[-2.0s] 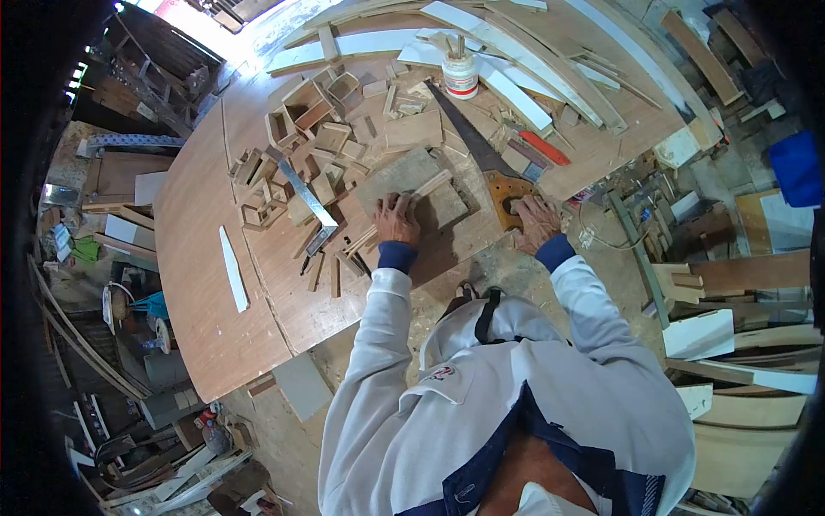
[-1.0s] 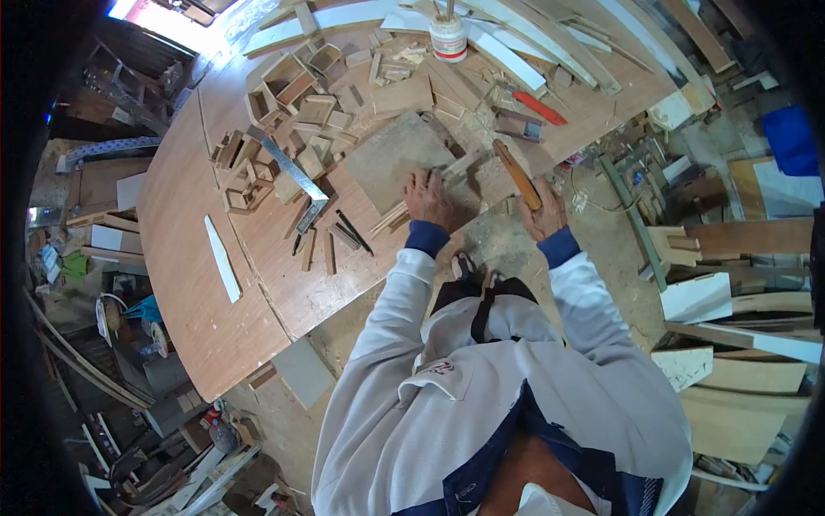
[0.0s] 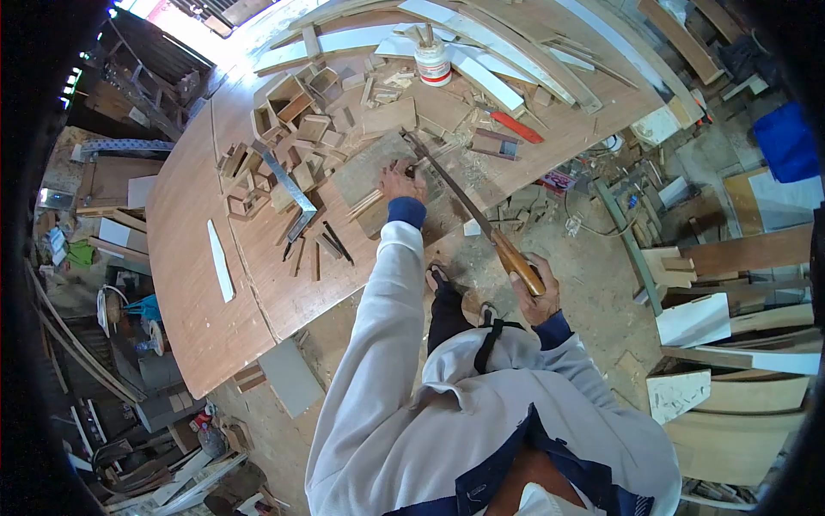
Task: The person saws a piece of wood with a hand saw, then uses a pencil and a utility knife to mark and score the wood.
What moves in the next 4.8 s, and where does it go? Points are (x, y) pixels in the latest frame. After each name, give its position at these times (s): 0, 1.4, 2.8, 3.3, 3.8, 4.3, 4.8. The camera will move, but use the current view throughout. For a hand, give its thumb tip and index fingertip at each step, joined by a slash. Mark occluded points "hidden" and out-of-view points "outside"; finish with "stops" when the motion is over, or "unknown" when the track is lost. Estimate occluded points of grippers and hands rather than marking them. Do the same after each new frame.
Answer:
hand saw with wooden handle: (480, 218) (474, 214) (480, 233) (470, 218) (469, 214) (477, 228) (482, 234)
right hand: (517, 274)/(526, 265) (504, 276)/(514, 250) (511, 290)/(518, 266) (503, 274)/(511, 252) (500, 269)/(505, 245) (510, 282)/(511, 261) (511, 288)/(515, 266)

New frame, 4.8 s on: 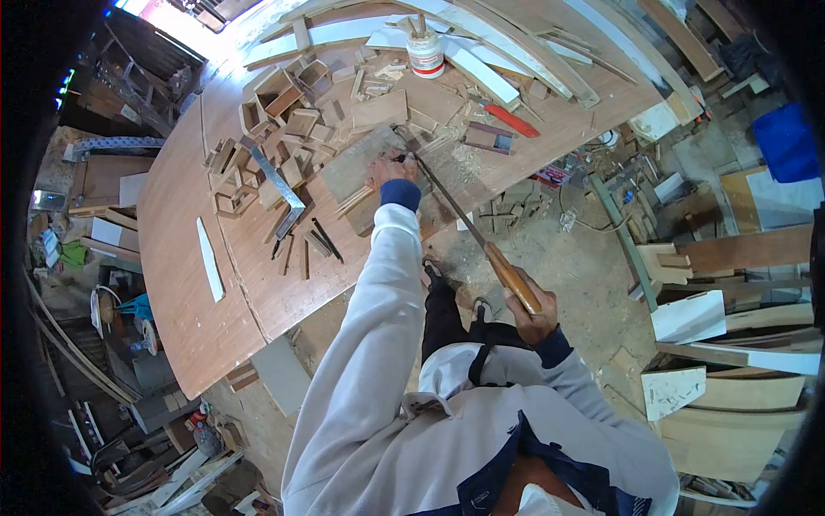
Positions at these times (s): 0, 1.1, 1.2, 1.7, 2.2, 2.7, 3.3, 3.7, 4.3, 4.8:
hand saw with wooden handle: (476, 232) (461, 213) (474, 233) (456, 206) (454, 210) (477, 236) (469, 229) (473, 234) (456, 211) (478, 244)
left hand: (408, 158)/(395, 153) (410, 161)/(400, 155) (408, 161)/(397, 154) (412, 170)/(396, 155) (412, 180)/(399, 156) (411, 159)/(401, 153) (412, 156)/(403, 152) (410, 158)/(401, 155) (412, 176)/(400, 153) (409, 175)/(399, 152)
right hand: (505, 288)/(509, 265) (496, 268)/(497, 246) (504, 290)/(507, 268) (487, 262)/(492, 238) (486, 268)/(492, 244) (505, 297)/(512, 271) (500, 287)/(508, 262) (501, 290)/(508, 264) (489, 271)/(494, 243) (512, 306)/(513, 283)

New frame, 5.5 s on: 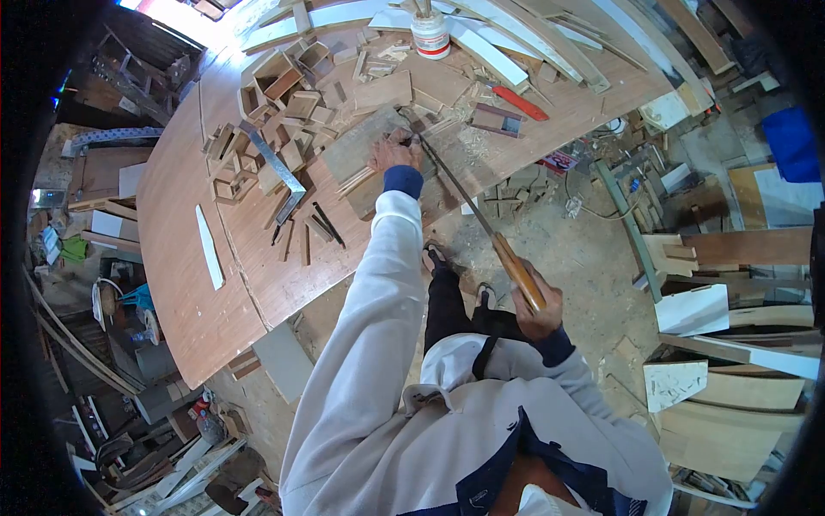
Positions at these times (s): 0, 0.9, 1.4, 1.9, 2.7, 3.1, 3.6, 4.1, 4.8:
hand saw with wooden handle: (486, 224) (490, 233) (488, 230) (461, 187) (462, 196) (477, 213) (480, 219) (466, 201) (479, 218)
left hand: (415, 144)/(409, 138) (414, 143)/(406, 135) (414, 149)/(408, 138) (414, 158)/(401, 137) (416, 164)/(401, 135) (418, 162)/(403, 135) (417, 162)/(404, 133) (416, 165)/(403, 135) (411, 160)/(408, 137)
right hand: (515, 288)/(521, 261) (523, 296)/(526, 267) (521, 291)/(524, 268) (495, 250)/(500, 218) (497, 261)/(500, 232) (511, 276)/(517, 248) (515, 281)/(517, 257) (499, 265)/(503, 236) (513, 283)/(518, 250)

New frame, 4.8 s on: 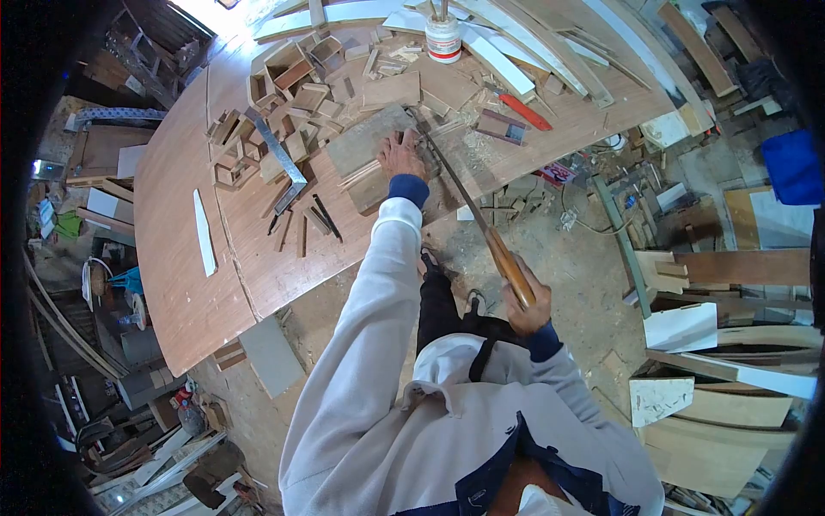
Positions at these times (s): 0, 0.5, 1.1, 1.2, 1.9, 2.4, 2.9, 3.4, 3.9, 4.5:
hand saw with wooden handle: (480, 219) (467, 195) (479, 212) (490, 231) (463, 186) (461, 182) (459, 181) (458, 182) (458, 183) (481, 221)
right hand: (509, 285)/(517, 253) (500, 262)/(504, 232) (509, 279)/(514, 247) (518, 294)/(526, 263) (492, 252)/(498, 220) (491, 256)/(498, 224) (489, 253)/(495, 223) (488, 253)/(494, 221) (490, 248)/(496, 219) (507, 288)/(516, 257)

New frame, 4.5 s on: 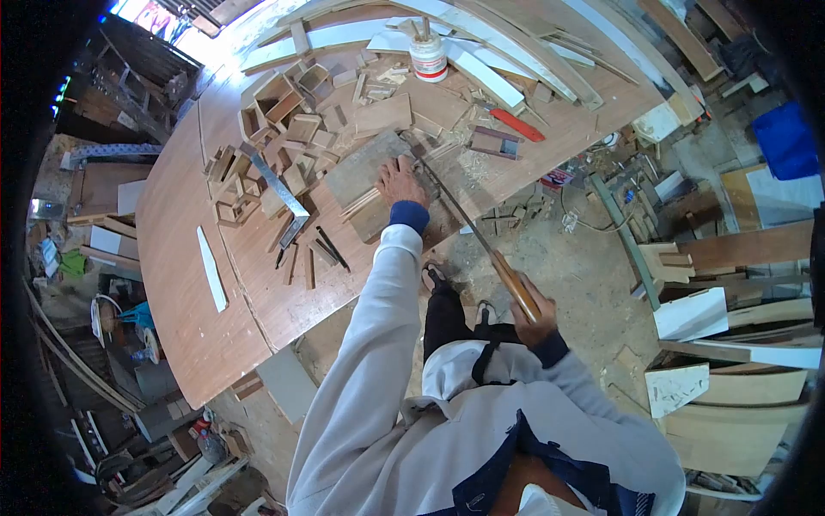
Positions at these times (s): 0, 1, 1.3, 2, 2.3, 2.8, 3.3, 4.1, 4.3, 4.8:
hand saw with wooden handle: (483, 241) (489, 250) (460, 204) (490, 252) (460, 208) (463, 217) (468, 224) (461, 212) (460, 213) (489, 255)
right hand: (514, 305)/(520, 273) (517, 307)/(525, 277) (490, 265)/(498, 233) (519, 312)/(526, 283) (493, 273)/(497, 238) (496, 279)/(500, 249) (501, 289)/(507, 257) (493, 276)/(498, 245) (490, 275)/(495, 243) (517, 315)/(523, 288)

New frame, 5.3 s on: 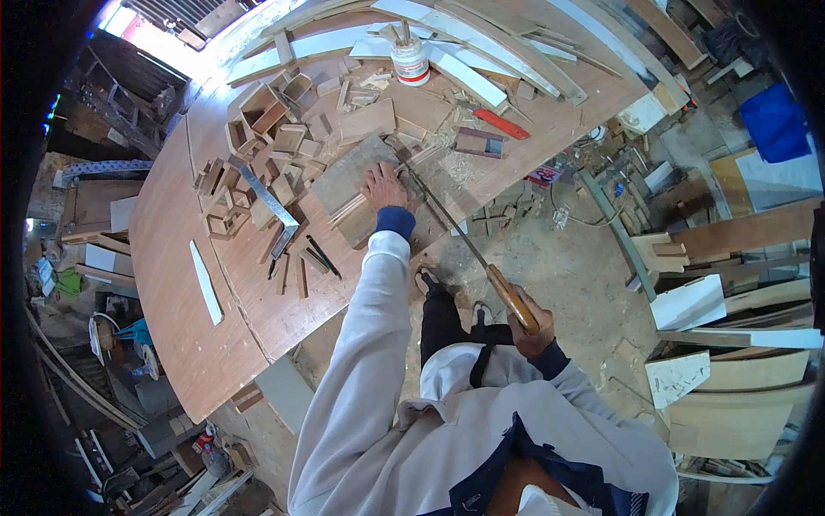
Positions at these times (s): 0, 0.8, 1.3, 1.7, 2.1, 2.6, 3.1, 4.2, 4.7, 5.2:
hand saw with wooden handle: (478, 255) (462, 229) (459, 227) (475, 249) (473, 247) (474, 248) (472, 247) (480, 256) stops
right hand: (510, 313)/(514, 285) (500, 289)/(502, 258) (497, 288)/(502, 256) (507, 305)/(512, 275) (507, 306)/(511, 276) (508, 308)/(513, 274) (506, 306)/(509, 274) (512, 315)/(516, 285) stops

